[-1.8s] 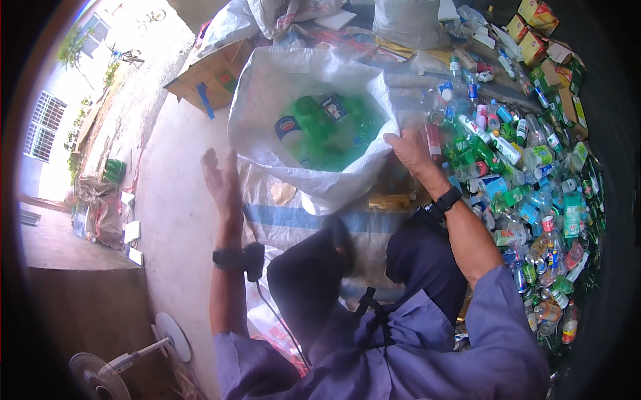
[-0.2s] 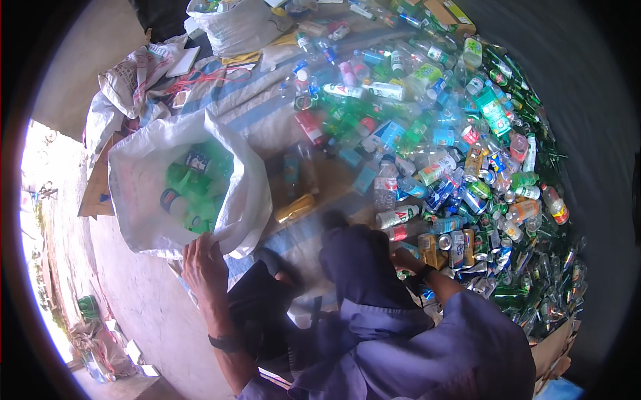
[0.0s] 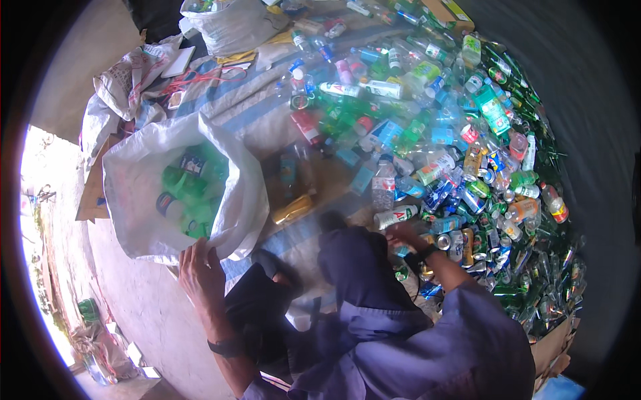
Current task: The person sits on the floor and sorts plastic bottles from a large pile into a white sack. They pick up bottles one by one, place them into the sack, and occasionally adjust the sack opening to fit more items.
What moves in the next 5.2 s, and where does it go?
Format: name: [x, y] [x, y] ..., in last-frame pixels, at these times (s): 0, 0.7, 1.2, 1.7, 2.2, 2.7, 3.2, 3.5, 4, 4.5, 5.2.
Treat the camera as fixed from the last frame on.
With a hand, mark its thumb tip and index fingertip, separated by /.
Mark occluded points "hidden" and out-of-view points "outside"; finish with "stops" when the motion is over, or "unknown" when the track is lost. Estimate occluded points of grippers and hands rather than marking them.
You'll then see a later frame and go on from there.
white woven sack: [186, 188] [186, 186] [179, 188] [168, 194] [164, 196] [173, 197] [175, 189] [175, 190] [176, 189] [181, 187] [185, 185]
green plastic soda bottle: [413, 134] [414, 134] [410, 141] [316, 122] [179, 177] stops
golden yellow bottle: [292, 210] [292, 210] [292, 210] [292, 210] [292, 210] [292, 210] [292, 210] [288, 214] [317, 205] [386, 233] [370, 239]
left hand: [208, 250]/[202, 239] [205, 255]/[200, 245] [209, 257]/[203, 247] [221, 254]/[217, 250] [221, 252]/[217, 251] [211, 251]/[208, 248] stops
right hand: [389, 229]/[386, 233] [399, 144]/[402, 149] [400, 154]/[398, 155] [338, 162]/[332, 163] [240, 188]/[241, 175] [384, 238]/[388, 232] [329, 215]/[324, 208] [305, 209]/[297, 203] [329, 211]/[323, 200] [396, 234]/[400, 227] [386, 204]/[391, 209]

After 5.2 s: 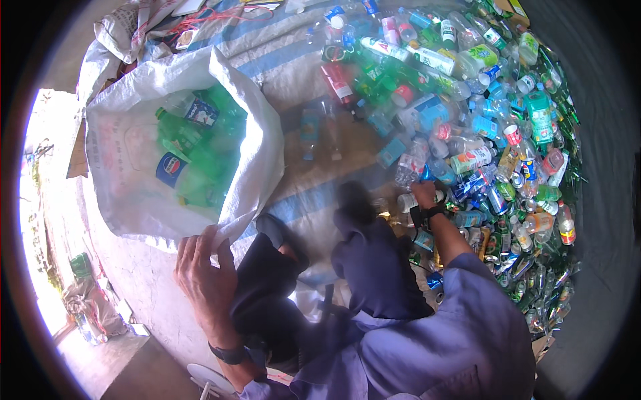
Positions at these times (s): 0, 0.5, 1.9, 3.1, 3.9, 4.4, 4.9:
white woven sack: [184, 148] [168, 151] [172, 150] [161, 151] [161, 151] [172, 145] [178, 146]
clear water bottle with red and white label: [412, 164] [407, 164] [223, 158] stops
slim clear bottle: [333, 130] [333, 130] [333, 130] [351, 110] [196, 213] stops
left hand: [218, 242]/[214, 228] [227, 239]/[222, 231] [221, 234]/[218, 227] [232, 247]/[226, 239] [235, 246]/[230, 239] [235, 248]/[229, 239] [239, 251]/[232, 238]
right hand: [410, 182]/[413, 188] [410, 178]/[410, 185] [375, 190]/[377, 191] [366, 136]/[363, 140] [309, 130]/[311, 124] [364, 138]/[365, 132] [352, 130]/[355, 115]

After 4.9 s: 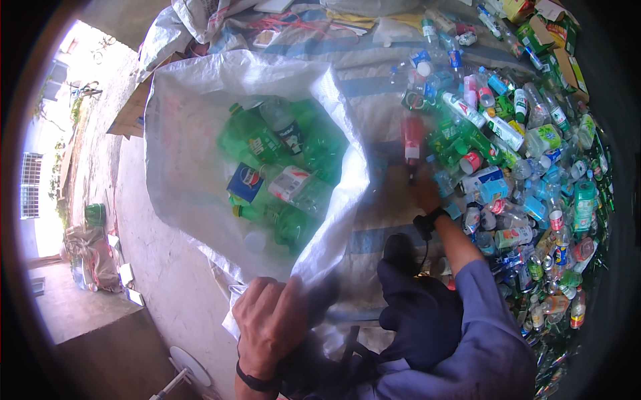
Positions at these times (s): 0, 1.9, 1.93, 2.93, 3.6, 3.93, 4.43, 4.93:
white woven sack: [256, 165] [225, 181] [225, 183] [239, 185] [264, 194] [265, 193] [265, 194] [257, 198]
red-labelled bottle with dark cap: [413, 142] [228, 144] stops
left hand: [297, 292]/[298, 281] [307, 291]/[307, 282] [307, 291]/[306, 283] [301, 278]/[295, 274] [291, 253]/[283, 249] [288, 249]/[276, 242] [289, 247]/[285, 238] [299, 254]/[297, 248]
right hand: [413, 181]/[419, 167] [271, 158]/[274, 132] [279, 155]/[282, 129] [430, 337]/[428, 332] [419, 332]/[415, 329] [418, 335]/[415, 330] [416, 332]/[412, 326] [405, 332]/[400, 326]

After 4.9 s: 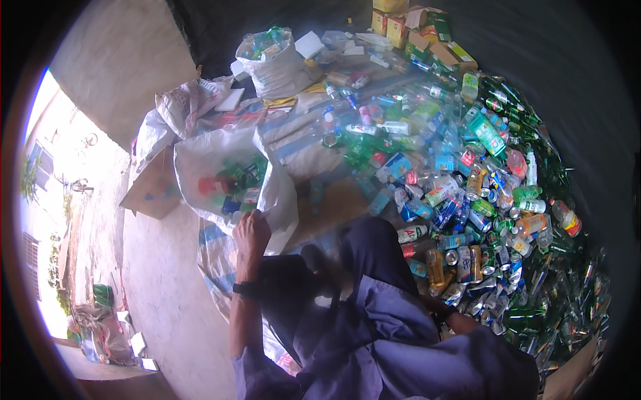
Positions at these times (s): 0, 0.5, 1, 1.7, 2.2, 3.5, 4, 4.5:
white woven sack: [234, 187] [237, 182] [243, 181] [247, 181] [243, 181] [250, 179] stops
right hand: [391, 311]/[386, 308] [409, 311]/[404, 309] [405, 312]/[400, 310] [398, 311]/[393, 310] [402, 313]/[397, 309] [390, 261]/[397, 258] [405, 257]/[403, 248] [404, 263]/[401, 247]

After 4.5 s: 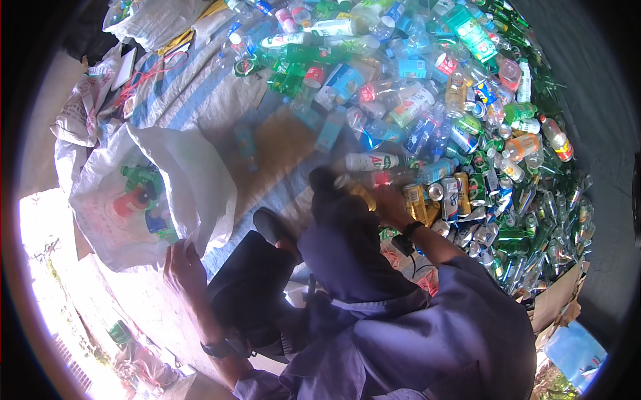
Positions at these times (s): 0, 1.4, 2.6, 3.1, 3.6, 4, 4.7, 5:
white woven sack: [153, 197] [128, 219] [134, 216] [145, 202] [152, 198] [151, 197] [146, 201] [136, 215]
clear cola bottle with red label: [389, 179] [322, 110] [146, 210] stops
clear bottle with light blue label: [436, 171] [436, 171] [436, 171] [436, 171] [436, 171] [438, 166] [431, 160] [396, 132]
left hand: [187, 246]/[185, 241] [194, 246]/[192, 246] [185, 248]/[185, 251] [168, 246]/[167, 248] [170, 240]/[166, 237] [172, 242]/[169, 239] [181, 244]/[181, 244] [189, 243]/[188, 243]
right hand: [377, 200]/[369, 183] [327, 93]/[330, 91] [403, 206]/[404, 203] [406, 212]/[411, 212] [433, 194]/[435, 182] [423, 180]/[425, 164] [426, 170]/[441, 156] [405, 137]/[404, 124]

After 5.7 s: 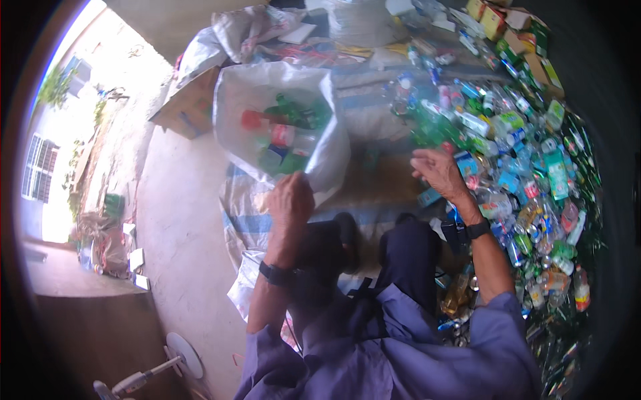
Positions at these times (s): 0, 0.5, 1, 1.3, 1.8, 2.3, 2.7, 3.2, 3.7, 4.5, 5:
white woven sack: [280, 128] [300, 132] [301, 135] [305, 133] [302, 134] [304, 135] [308, 132] [287, 124] [275, 123] [274, 131] [290, 129]
golden yellow bottle: [427, 248] [427, 248] [428, 244] [424, 249] [430, 268] [445, 268] stops
clear bottle with light blue label: [369, 178] [279, 158] [279, 158] [279, 158] [279, 158] [279, 158] [279, 158] hidden hidden hidden hidden
white bottle with red and green lettering: [447, 233] [447, 233] [447, 233] [447, 233] [447, 233] [447, 234] [445, 237] [473, 196] [282, 105] [257, 158] hidden
small teal-labelled bottle: [437, 276] [436, 275] [468, 270] [468, 270] [468, 270] hidden hidden hidden hidden hidden hidden
left hand: [304, 182]/[303, 181] [293, 176]/[289, 178] [290, 175]/[285, 171] [291, 175]/[287, 174] [288, 178]/[284, 174] [290, 180]/[287, 175] [298, 180]/[298, 175] [309, 184]/[309, 185] [311, 187]/[310, 188] [269, 167]/[267, 170] [262, 164]/[261, 164]
right hand: [413, 166]/[414, 160] [426, 286]/[432, 278] [419, 253]/[425, 248] [413, 256]/[421, 257] [431, 273]/[435, 272] [442, 237]/[445, 226] [442, 240]/[447, 233] [476, 199]/[495, 189] [293, 120]/[309, 81] [444, 249]/[444, 247] [425, 303]/[427, 304]

